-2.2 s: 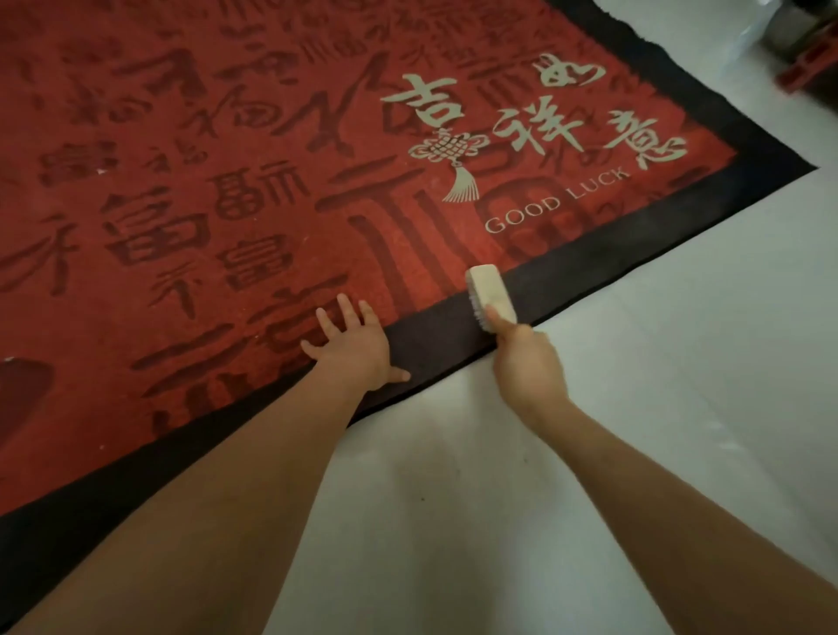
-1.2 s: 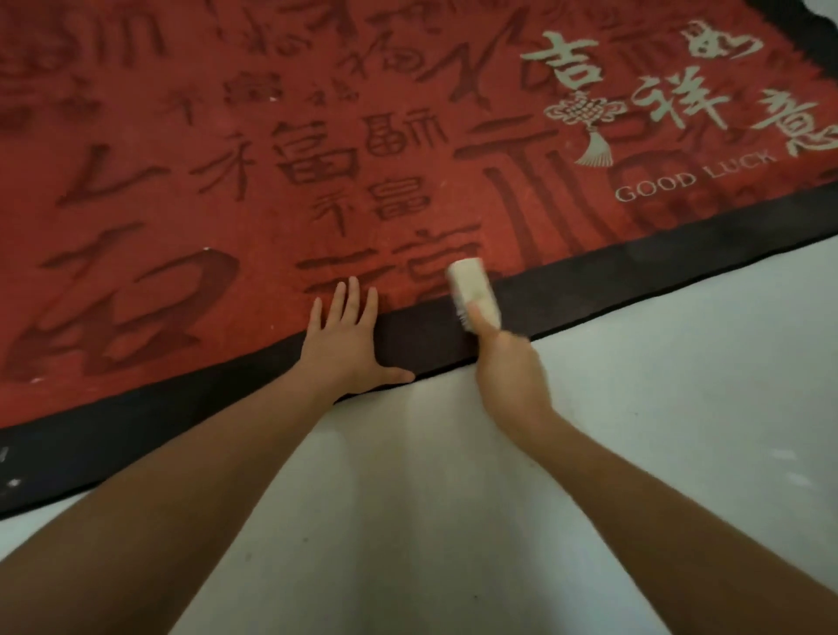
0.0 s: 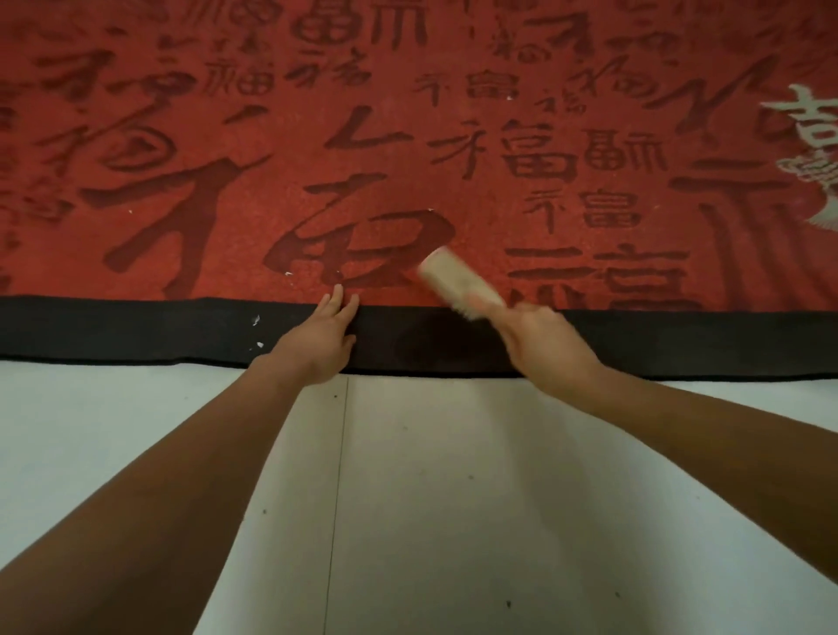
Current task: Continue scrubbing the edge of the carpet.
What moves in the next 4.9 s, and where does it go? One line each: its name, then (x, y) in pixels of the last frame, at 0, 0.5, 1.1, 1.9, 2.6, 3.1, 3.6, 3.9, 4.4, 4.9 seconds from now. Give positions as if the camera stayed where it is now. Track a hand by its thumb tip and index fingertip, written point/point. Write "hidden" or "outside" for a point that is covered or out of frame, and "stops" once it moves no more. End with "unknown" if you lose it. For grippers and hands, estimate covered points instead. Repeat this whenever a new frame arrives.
white scrub brush: (462, 284) (398, 348) (461, 298) (428, 311) (418, 350) (470, 292) (438, 357) (426, 350) (487, 310) (453, 329)
left hand: (351, 335)/(353, 290) (331, 344)/(335, 304) (419, 360)/(399, 273) (415, 371)/(386, 273) (416, 376)/(380, 274) (417, 372)/(382, 272) (415, 375)/(381, 273) (414, 377)/(382, 271) (414, 375)/(383, 268) (414, 375)/(395, 268)
right hand: (512, 335)/(468, 301) (457, 356)/(421, 341) (493, 328)/(463, 301) (449, 370)/(423, 316) (454, 404)/(418, 347) (500, 339)/(474, 298) (486, 402)/(442, 353) (468, 402)/(432, 343) (529, 345)/(490, 304) (498, 370)/(451, 323)

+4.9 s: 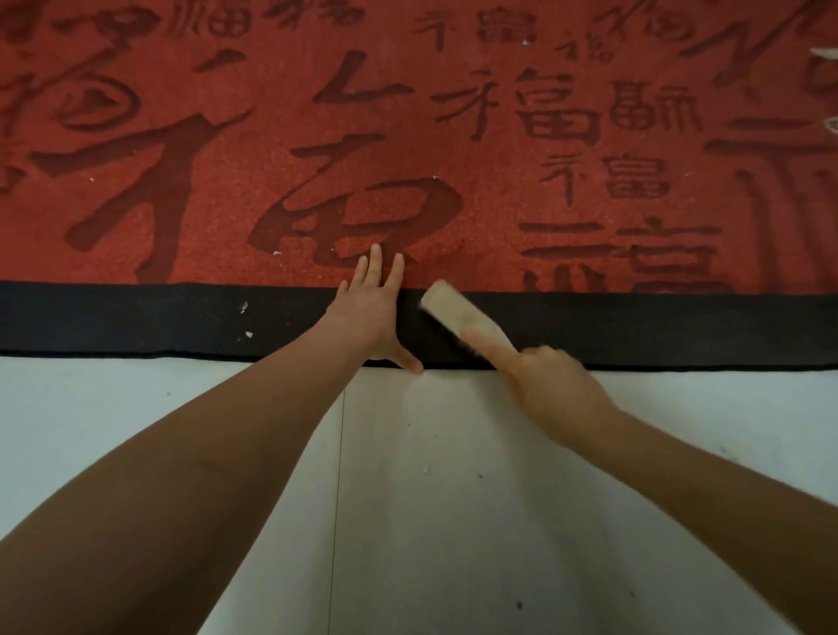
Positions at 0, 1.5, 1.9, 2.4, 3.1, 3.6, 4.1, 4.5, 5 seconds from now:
white scrub brush: (463, 318) (488, 318) (505, 285) (450, 348) (318, 419) (287, 236) (322, 367) (524, 319) (596, 304)
left hand: (420, 367)/(397, 247) (419, 371)/(398, 250) (418, 368)/(397, 247) (421, 372)/(399, 251) (191, 322)/(167, 282) (147, 348)/(154, 330) (235, 307)/(240, 294) (513, 348)/(485, 242) (509, 369)/(477, 253)
right hand: (512, 363)/(462, 312) (551, 318)/(485, 302) (562, 299)/(502, 269) (505, 369)/(437, 345) (386, 377)/(312, 394) (322, 276)/(301, 258) (360, 363)/(320, 358) (557, 371)/(520, 320) (649, 346)/(598, 300)

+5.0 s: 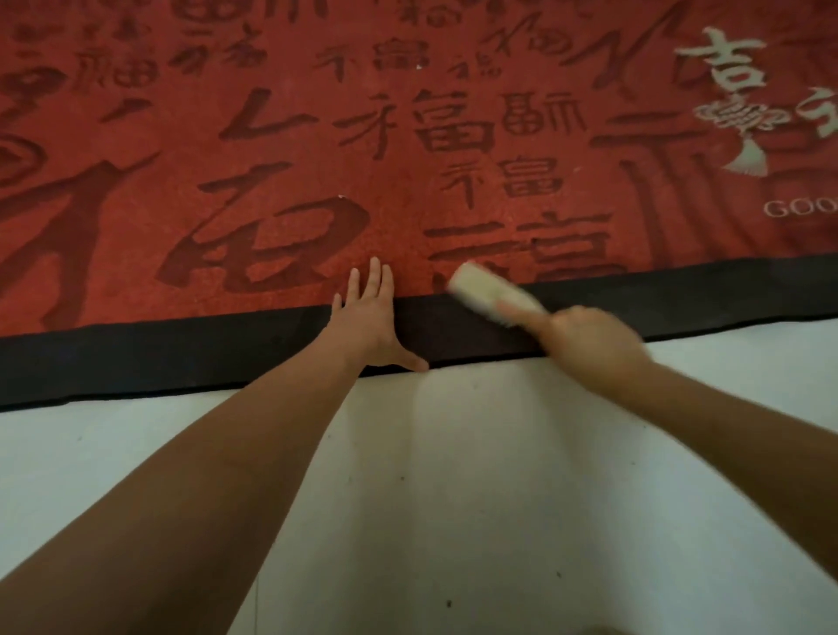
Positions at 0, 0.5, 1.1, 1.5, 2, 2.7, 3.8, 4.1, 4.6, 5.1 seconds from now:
white scrub brush: (496, 296) (523, 288) (465, 311) (497, 301) (509, 284) (515, 295) (567, 297) (546, 305) (605, 296) (599, 288)
left hand: (426, 368)/(385, 262) (427, 368)/(399, 259) (429, 368)/(398, 261) (430, 369)/(402, 262) (429, 368)/(403, 260) (482, 344)/(447, 240) (482, 345)/(449, 242) (522, 341)/(492, 231) (547, 340)/(523, 238) (547, 338)/(525, 237)
right hand: (550, 329)/(497, 292) (562, 271)/(566, 266) (530, 310)/(521, 298) (562, 302)/(548, 289) (566, 287)/(561, 273) (561, 285)/(567, 294) (622, 298)/(608, 282) (603, 289)/(608, 298) (658, 289)/(657, 284) (657, 277)/(649, 279)

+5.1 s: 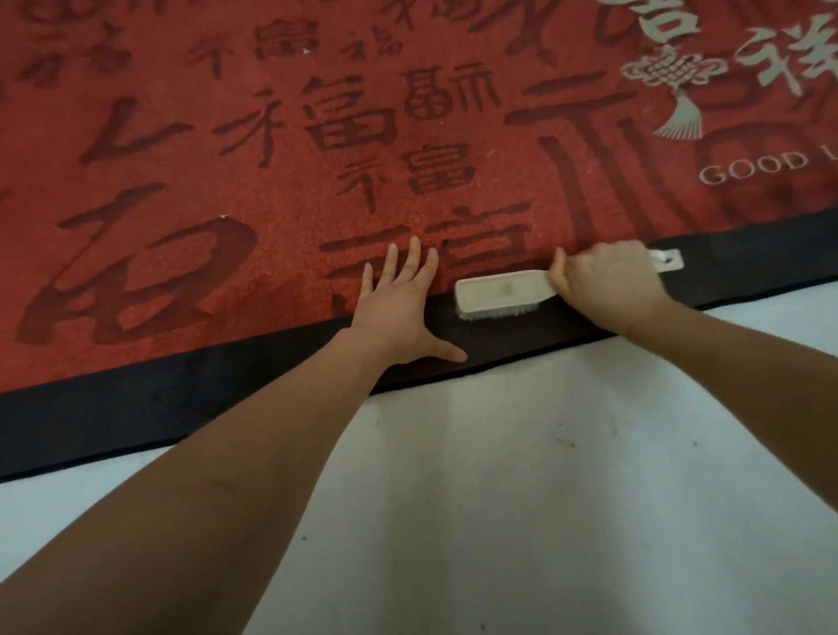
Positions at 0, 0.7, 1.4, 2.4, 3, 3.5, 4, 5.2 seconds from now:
white scrub brush: (521, 289) (531, 287) (442, 310) (518, 290) (526, 294) (601, 281) (649, 263) (608, 293)
left hand: (464, 355)/(432, 242) (458, 361)/(432, 249) (459, 358)/(432, 246) (456, 364)/(424, 245) (534, 330)/(462, 226) (548, 346)/(525, 223) (538, 348)/(520, 227) (540, 353)/(570, 314)
right hand: (579, 273)/(572, 275) (598, 293)/(585, 271) (468, 281)/(481, 291) (561, 256)/(582, 281) (563, 258)/(581, 284) (647, 230)/(676, 270) (706, 231)/(727, 254) (653, 348)/(629, 298)

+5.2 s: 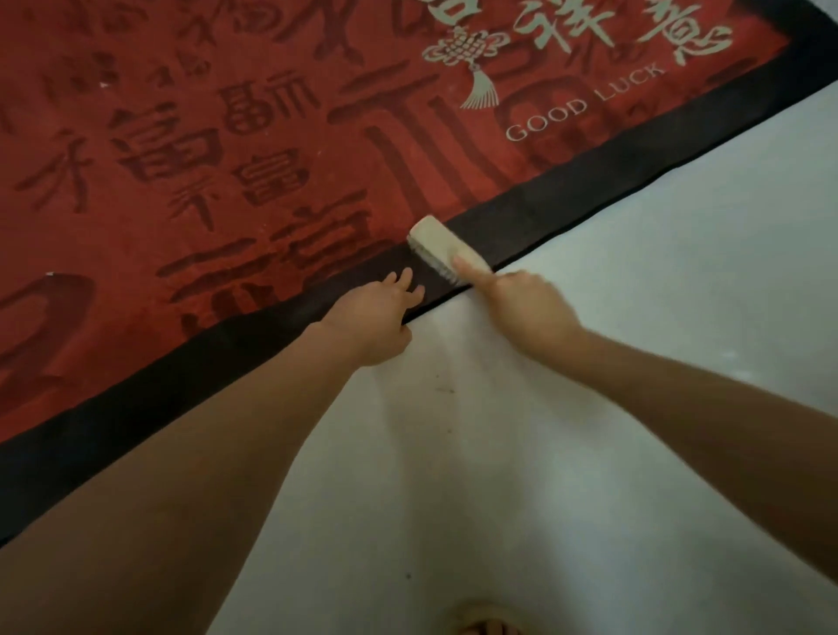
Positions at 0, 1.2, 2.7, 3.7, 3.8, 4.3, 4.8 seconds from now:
white scrub brush: (448, 251) (544, 211) (425, 280) (333, 325) (301, 342) (331, 312) (239, 379)
left hand: (405, 320)/(425, 278) (402, 316)/(422, 276) (369, 328)/(389, 297) (247, 399)/(248, 354) (237, 398)/(250, 352) (182, 416)/(170, 368) (197, 415)/(150, 346)
right hand: (494, 288)/(466, 250) (564, 254)/(544, 219) (477, 326)/(436, 275) (371, 384)/(338, 326) (352, 391)/(308, 342) (385, 370)/(343, 307) (296, 439)/(240, 385)

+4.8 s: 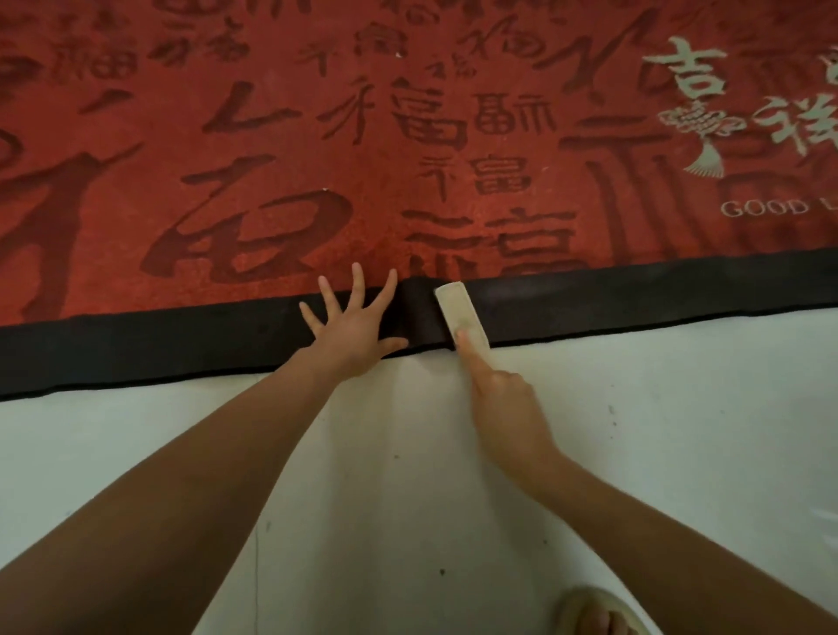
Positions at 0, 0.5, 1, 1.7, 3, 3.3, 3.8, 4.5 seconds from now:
white scrub brush: (463, 319) (479, 289) (337, 364) (264, 374) (383, 348) (390, 353) (385, 341) (386, 346)
left hand: (407, 336)/(393, 269) (354, 360)/(335, 288) (256, 344)/(226, 299) (222, 355)/(204, 309) (254, 322)/(254, 293) (245, 323)/(253, 294) (257, 363)/(253, 298) (251, 366)/(255, 299)
right hand: (489, 386)/(463, 325) (508, 348)/(481, 299) (393, 410)/(340, 356) (333, 404)/(264, 370) (414, 326)/(402, 303) (423, 332)/(409, 308) (419, 320)/(410, 297) (424, 324)/(420, 314)

